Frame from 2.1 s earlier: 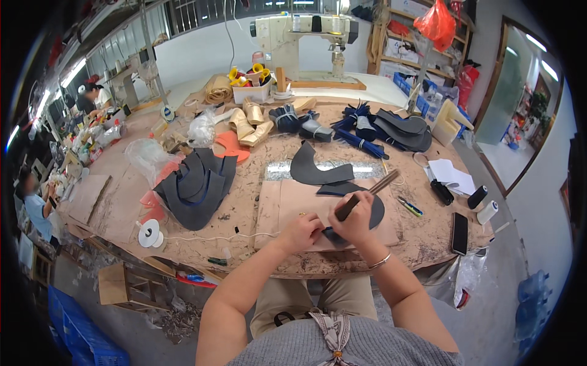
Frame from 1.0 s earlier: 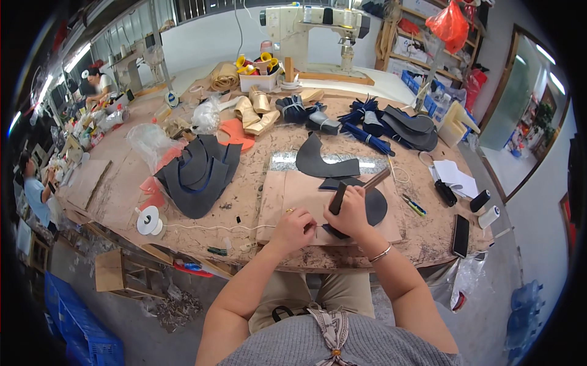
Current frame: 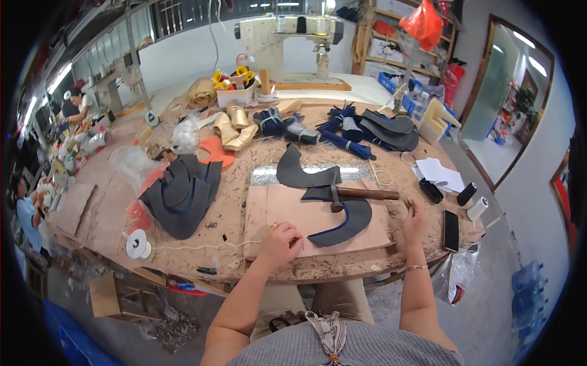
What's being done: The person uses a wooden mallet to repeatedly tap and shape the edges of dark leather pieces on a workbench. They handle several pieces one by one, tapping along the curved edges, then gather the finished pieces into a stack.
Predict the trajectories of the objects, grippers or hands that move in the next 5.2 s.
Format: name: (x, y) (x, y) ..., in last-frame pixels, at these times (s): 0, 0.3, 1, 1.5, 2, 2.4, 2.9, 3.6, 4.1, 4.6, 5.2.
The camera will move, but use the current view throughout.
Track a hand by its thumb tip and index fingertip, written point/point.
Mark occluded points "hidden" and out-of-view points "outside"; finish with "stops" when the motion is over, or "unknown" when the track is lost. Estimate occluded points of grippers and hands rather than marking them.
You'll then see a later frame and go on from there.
wooden-handled hammer: (358, 194) (358, 194) (358, 194) (353, 193) (385, 195) (385, 194) (387, 197) (386, 195) (389, 196) (392, 204) (383, 198)
curved dark leather piece: (358, 214) (358, 214) (358, 214) (359, 214) (341, 196) (193, 165) (185, 189) stops
curved dark leather piece: (296, 176) (296, 176) (296, 176) (296, 176) (296, 176) (296, 176) (296, 176) (304, 157) (289, 222) (289, 222) (284, 228)
yellow-green thread snips: (408, 203) (312, 235) (304, 238) hidden hidden hidden hidden hidden hidden (404, 234) (404, 234)
thin white cord: (227, 244) (225, 245) (224, 245) (225, 263) (225, 263) (225, 263) (225, 263) (225, 263) (231, 259) (223, 256) (233, 254)
left hand: (301, 239)/(299, 238) (300, 238)/(297, 236) (302, 241)/(298, 239) (338, 243)/(339, 231) (330, 210)/(334, 204) (180, 152)/(179, 146) (205, 204)/(211, 195) (311, 175)/(316, 168) (286, 263)/(297, 251) (297, 243)/(296, 239) (302, 245)/(301, 243)
right hand: (409, 208)/(409, 198) (316, 238)/(317, 226) (309, 236)/(312, 235) (364, 202)/(371, 195) (390, 212)/(397, 211) (394, 216)/(397, 210) (392, 217)/(393, 213) (386, 217)/(388, 211) (384, 214)/(390, 207) (303, 183)/(299, 173) (370, 182)/(381, 174)

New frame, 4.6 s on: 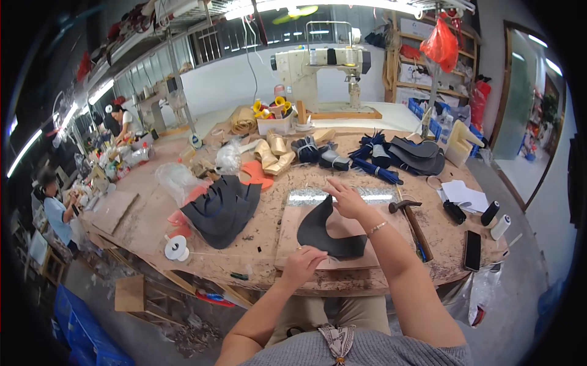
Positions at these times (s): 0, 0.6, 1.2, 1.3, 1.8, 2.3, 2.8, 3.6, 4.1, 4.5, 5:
wooden-handled hammer: (413, 223) (405, 219) (416, 226) (416, 227) (415, 233) (405, 232) (405, 235) (411, 242) (411, 239) (418, 234) (406, 226)
curved dark leather piece: (316, 236) (313, 243) (312, 242) (312, 242) (311, 245) (311, 246) (323, 252) (308, 252) (314, 248) stops
thin white cord: (257, 257) (265, 257) (291, 256) (293, 256) (288, 254) (285, 252) (282, 257) (284, 259) (291, 254) stops
left hand: (324, 258)/(323, 255) (329, 260)/(328, 259) (357, 252)/(354, 252) (358, 252)/(354, 253) (359, 253)/(355, 254) (357, 255)/(358, 253) (319, 260)/(323, 255) (359, 255)/(358, 252) (361, 256)/(364, 253) stops
right hand: (334, 206)/(330, 197) (397, 205)/(407, 197) (388, 221)/(394, 201) (383, 222)/(391, 202) (382, 221)/(387, 224) (370, 229)/(377, 236) (371, 232)/(377, 236) (378, 232)/(384, 235) (376, 231)/(381, 236) (388, 230)/(394, 231) (374, 233)/(381, 234)

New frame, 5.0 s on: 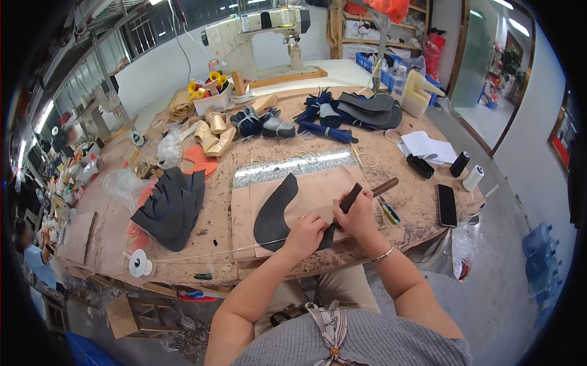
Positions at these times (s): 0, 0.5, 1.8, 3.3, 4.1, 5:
wooden-handled hammer: (367, 195) (367, 193) (365, 195) (359, 189) (358, 185) (358, 194)
curved dark leather piece: (271, 229) (271, 227) (270, 231) (280, 228) (286, 227) (290, 236)
left hand: (323, 229)/(326, 227) (317, 229)/(320, 228) (317, 232)/(321, 230) (314, 231)/(316, 229) (314, 230)/(317, 228) (233, 243)/(232, 240)

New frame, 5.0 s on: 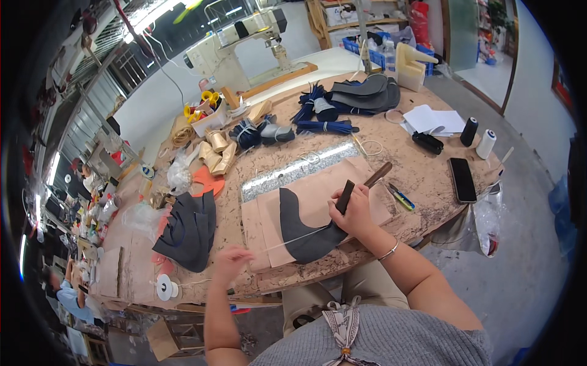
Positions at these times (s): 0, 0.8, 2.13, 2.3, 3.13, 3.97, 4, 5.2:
wooden-handled hammer: (363, 187) (362, 187) (367, 181) (358, 180) (373, 176) (360, 186) stops
curved dark leather piece: (301, 242) (304, 247) (333, 243) (335, 242) (340, 231) (323, 238) (322, 239) (335, 240)
thin white cord: (255, 253) (242, 259) (250, 266) (251, 265) (250, 268) (252, 274) (250, 274) (247, 267)
left hand: (250, 256)/(248, 253) (320, 234)/(321, 232) (328, 229)/(331, 226) (328, 229)/(329, 226) (329, 226)/(328, 224) (299, 261)/(296, 256) (298, 261)/(295, 257) (321, 232)/(324, 230)
right hand: (331, 204)/(335, 198) (333, 203)/(338, 198) (329, 197)/(334, 196) (326, 201)/(330, 199) (336, 189)/(341, 188) (327, 204)/(332, 200) (328, 203)/(332, 198) (332, 202)/(336, 196)

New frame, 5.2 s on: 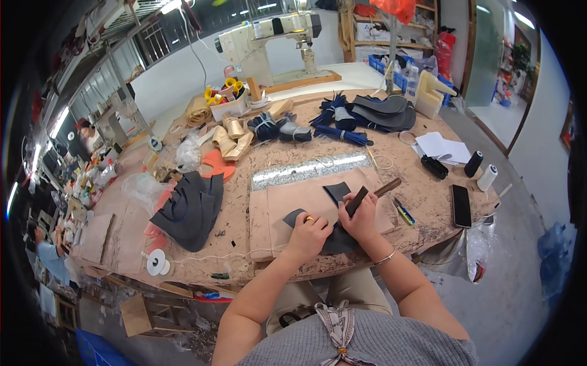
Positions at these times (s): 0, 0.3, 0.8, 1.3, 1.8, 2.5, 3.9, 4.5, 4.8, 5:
wooden-handled hammer: (372, 196) (373, 196) (373, 196) (369, 187) (376, 184) (379, 184) (368, 195) stops
curved dark leather piece: (338, 241) (338, 238) (341, 238) (344, 235) (346, 228) (348, 222) (334, 230) (334, 230) (334, 230) (341, 229)
thin white cord: (246, 254) (244, 253) (244, 252) (247, 252) (247, 256) (249, 255) (248, 261) (248, 251) (249, 241) (247, 242)
left hand: (324, 232)/(328, 231) (324, 231)/(328, 230) (325, 231)/(329, 229) (327, 231)/(330, 230) (334, 230)/(334, 228) (335, 230)/(335, 227) (303, 251)/(295, 247) (293, 238)/(287, 235) (282, 220)/(277, 214) (325, 232)/(325, 228)

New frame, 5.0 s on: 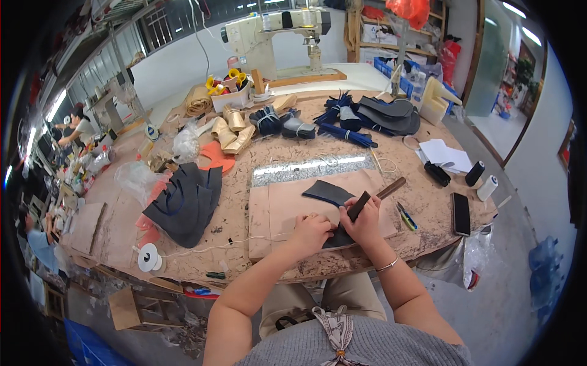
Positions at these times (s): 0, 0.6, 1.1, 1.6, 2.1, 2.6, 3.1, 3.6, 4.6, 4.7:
wooden-handled hammer: (376, 199) (363, 196) (385, 192) (371, 195) (376, 192) (368, 197) (367, 196) (367, 197) (361, 191) (348, 196)
curved dark leather piece: (343, 231) (337, 234) (355, 231) (346, 235) (347, 231) (341, 233) (341, 232) (339, 232) (338, 232) (361, 211)
thin white cord: (246, 240) (244, 240) (247, 250) (245, 248) (239, 248) (242, 251) (242, 244) (241, 239) (233, 243) (233, 243)
left hand: (327, 233)/(327, 229) (321, 234)/(325, 233) (335, 234)/(336, 233) (334, 233)/(334, 231) (329, 233)/(329, 231) (312, 242)/(306, 236) (309, 230)/(301, 227) (325, 229)/(324, 226) (317, 234)/(317, 232) (315, 233)/(316, 231)
right hand: (342, 209)/(348, 205) (334, 210)/(340, 207) (355, 204)/(360, 203) (345, 210)/(349, 208) (345, 205)/(349, 204) (339, 209)/(344, 208) (335, 211)/(339, 210) (335, 211)/(340, 210) (326, 206)/(330, 205) (322, 208)/(326, 207)

